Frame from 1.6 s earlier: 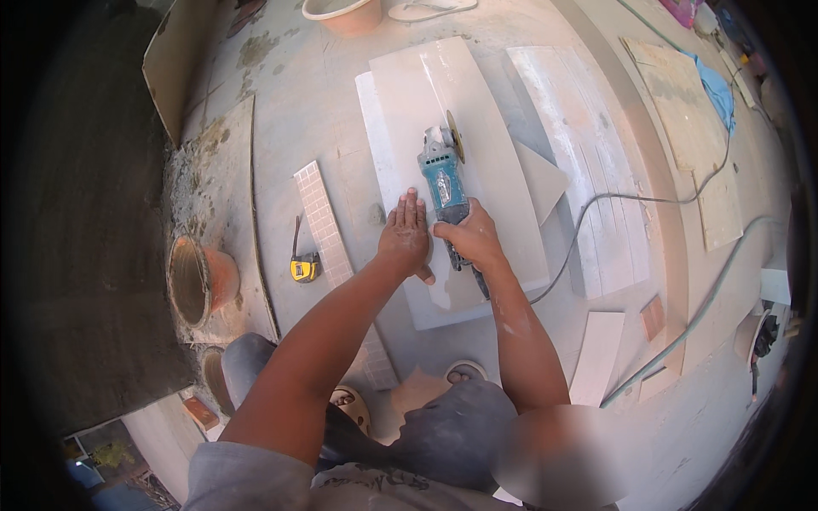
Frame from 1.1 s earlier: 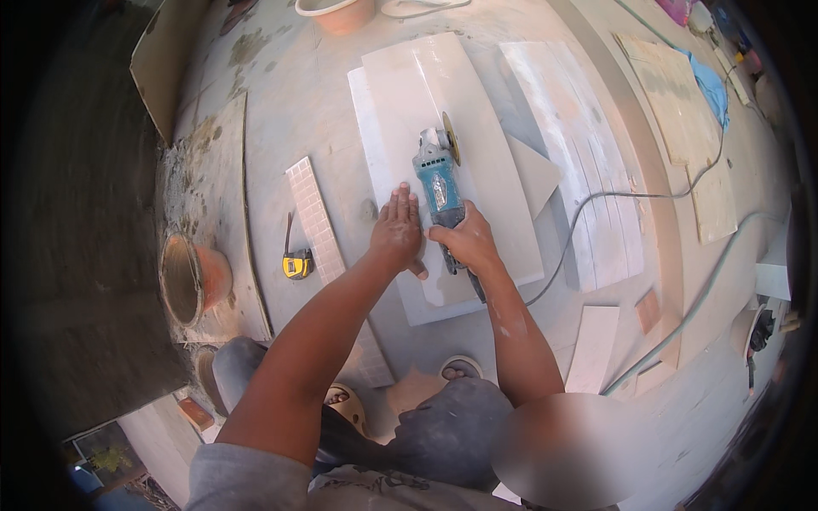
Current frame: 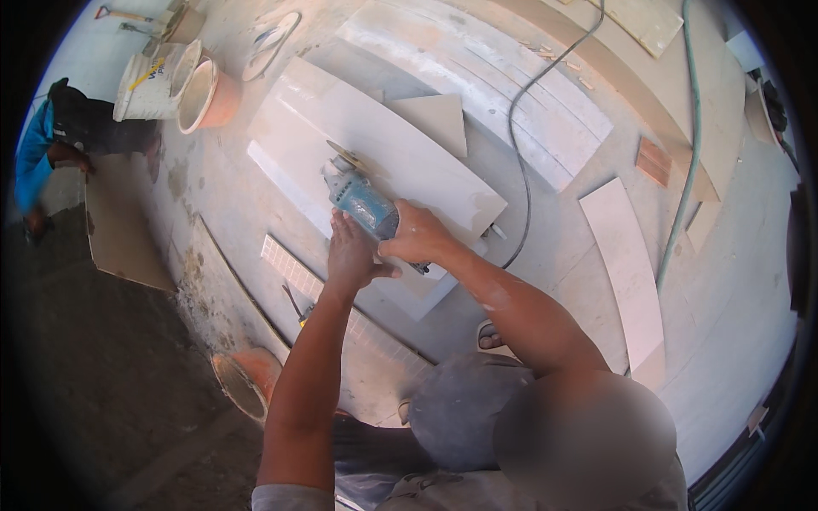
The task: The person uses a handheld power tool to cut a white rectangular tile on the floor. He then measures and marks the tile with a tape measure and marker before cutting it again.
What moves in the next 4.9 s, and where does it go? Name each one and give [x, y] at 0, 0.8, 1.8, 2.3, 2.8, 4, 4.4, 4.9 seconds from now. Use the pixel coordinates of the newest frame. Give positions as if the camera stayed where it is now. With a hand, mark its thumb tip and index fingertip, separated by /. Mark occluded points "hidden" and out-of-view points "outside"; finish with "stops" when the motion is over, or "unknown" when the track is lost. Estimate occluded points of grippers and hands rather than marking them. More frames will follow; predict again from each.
teal angle grinder: [363, 204] [388, 209] [390, 227] [384, 229] [405, 237] [422, 255] [421, 255] [431, 261]
right hand: [386, 251]/[397, 220] [406, 255]/[416, 218] [406, 273]/[421, 237] [403, 279]/[417, 242] [421, 282]/[432, 244] [433, 301]/[450, 263] [429, 300]/[448, 263] [442, 308]/[459, 271]

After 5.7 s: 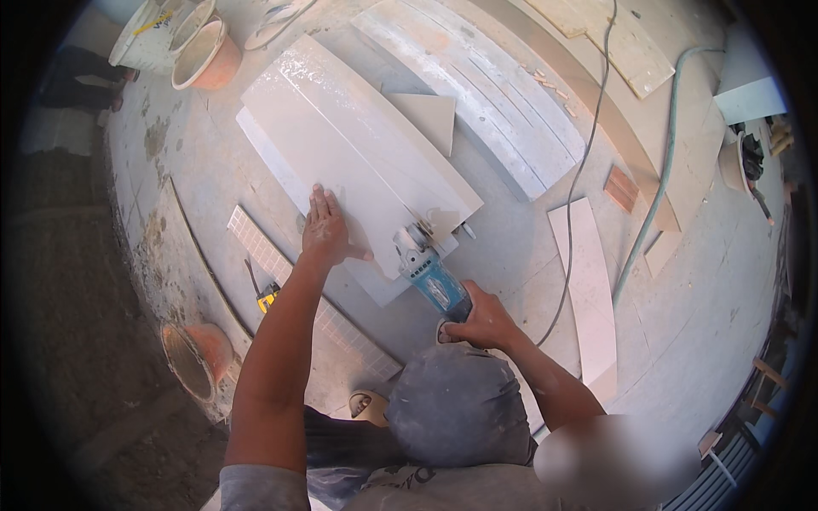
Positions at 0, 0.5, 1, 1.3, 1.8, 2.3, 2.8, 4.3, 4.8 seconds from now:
teal angle grinder: [436, 281] [441, 288] [447, 292] [448, 289] [328, 142] [289, 107] [306, 118] [267, 88] [266, 88]
right hand: [443, 329]/[457, 293] [447, 338]/[463, 298] [457, 337]/[469, 289] [455, 336]/[467, 296] [343, 189]/[356, 161] [301, 144]/[318, 123] [329, 185]/[354, 158] [272, 123]/[289, 110] [271, 124]/[288, 112]

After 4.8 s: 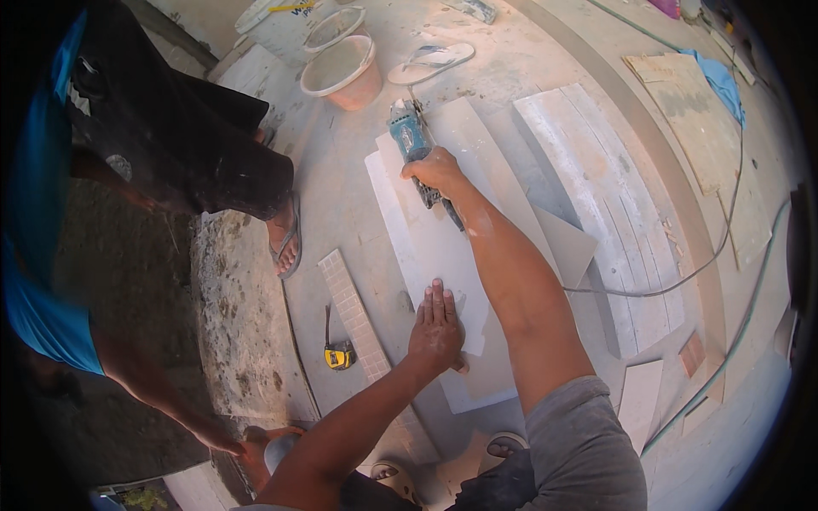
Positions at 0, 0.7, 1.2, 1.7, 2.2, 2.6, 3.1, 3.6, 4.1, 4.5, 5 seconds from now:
teal angle grinder: [409, 137] [411, 136] [410, 137] [411, 138] [412, 141] [414, 142] [416, 146] [416, 148] [419, 154] stops
right hand: [404, 175]/[421, 170] [404, 172]/[419, 168] [405, 173]/[418, 171] [406, 175]/[420, 172] [408, 180]/[424, 177] [409, 180]/[422, 177] [412, 185]/[423, 183] [414, 187]/[427, 185] [416, 194]/[428, 191] [416, 195]/[428, 193] [418, 201]/[432, 198]

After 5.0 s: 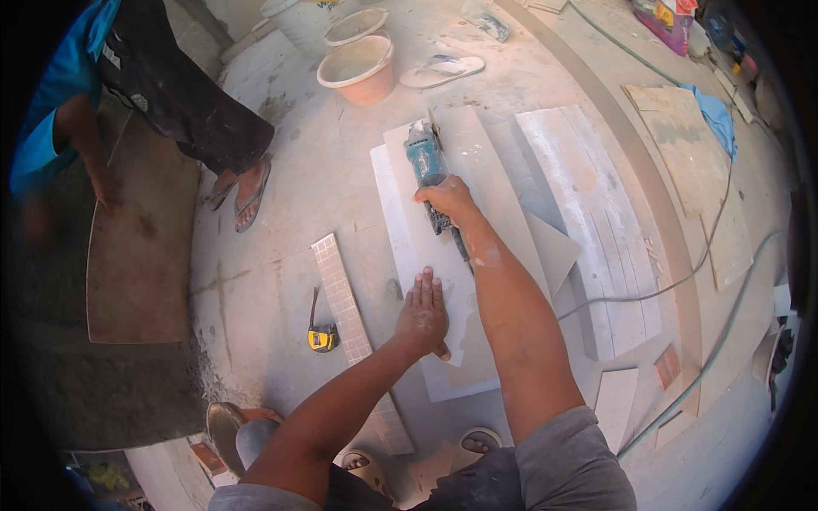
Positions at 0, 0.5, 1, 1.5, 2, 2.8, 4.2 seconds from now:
teal angle grinder: [424, 160] [426, 163] [429, 170] [429, 171] [430, 178] [431, 182] [439, 196]
left hand: [444, 355]/[432, 280] [446, 352]/[431, 278] [445, 351]/[431, 281] [444, 363]/[429, 300] unknown
right hand: [418, 196]/[430, 197] [419, 200]/[432, 199] [421, 207]/[431, 206] [423, 212]/[435, 209] [425, 217]/[435, 217] [425, 221]/[437, 219] [431, 236]/[442, 231]

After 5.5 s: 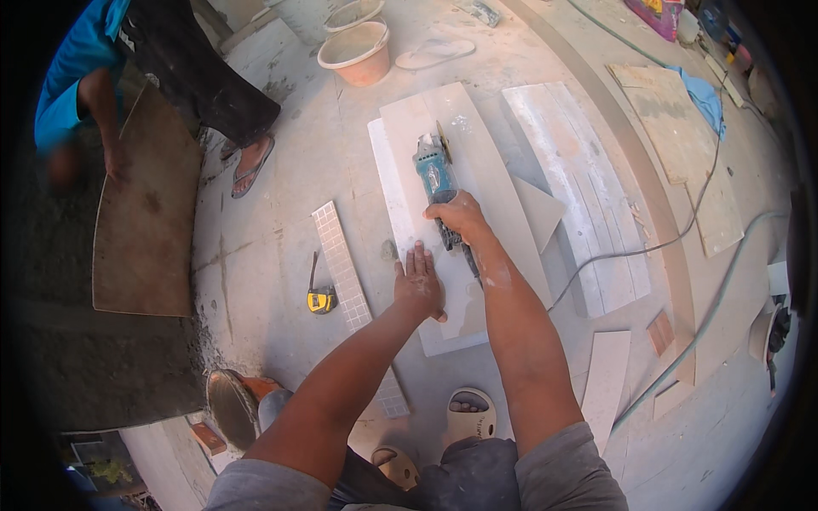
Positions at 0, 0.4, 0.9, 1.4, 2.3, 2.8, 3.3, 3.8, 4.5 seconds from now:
teal angle grinder: [435, 176] [435, 181] [437, 185] [438, 190] [443, 201] [445, 205] [444, 208] [448, 217] [451, 231]
right hand: [427, 214]/[442, 211] [429, 217]/[444, 212] [431, 224]/[444, 221] [433, 229]/[446, 225] [436, 243]/[455, 234] [439, 246]/[452, 241] [439, 251]/[453, 241] [442, 260]/[456, 249] [445, 274]/[462, 261]

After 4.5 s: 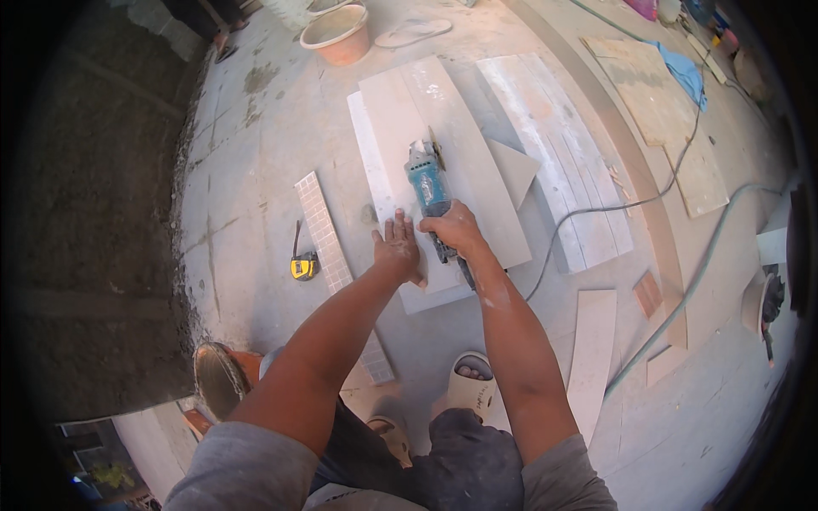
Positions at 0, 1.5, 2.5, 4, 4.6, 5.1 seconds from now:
teal angle grinder: [428, 185] [432, 194] [435, 204] [441, 220] [442, 229] [444, 235]
right hand: [423, 227]/[440, 216] [428, 236]/[445, 223] [431, 249]/[450, 234] [435, 265]/[456, 248] [438, 274]/[461, 256] [435, 282]/[460, 260]

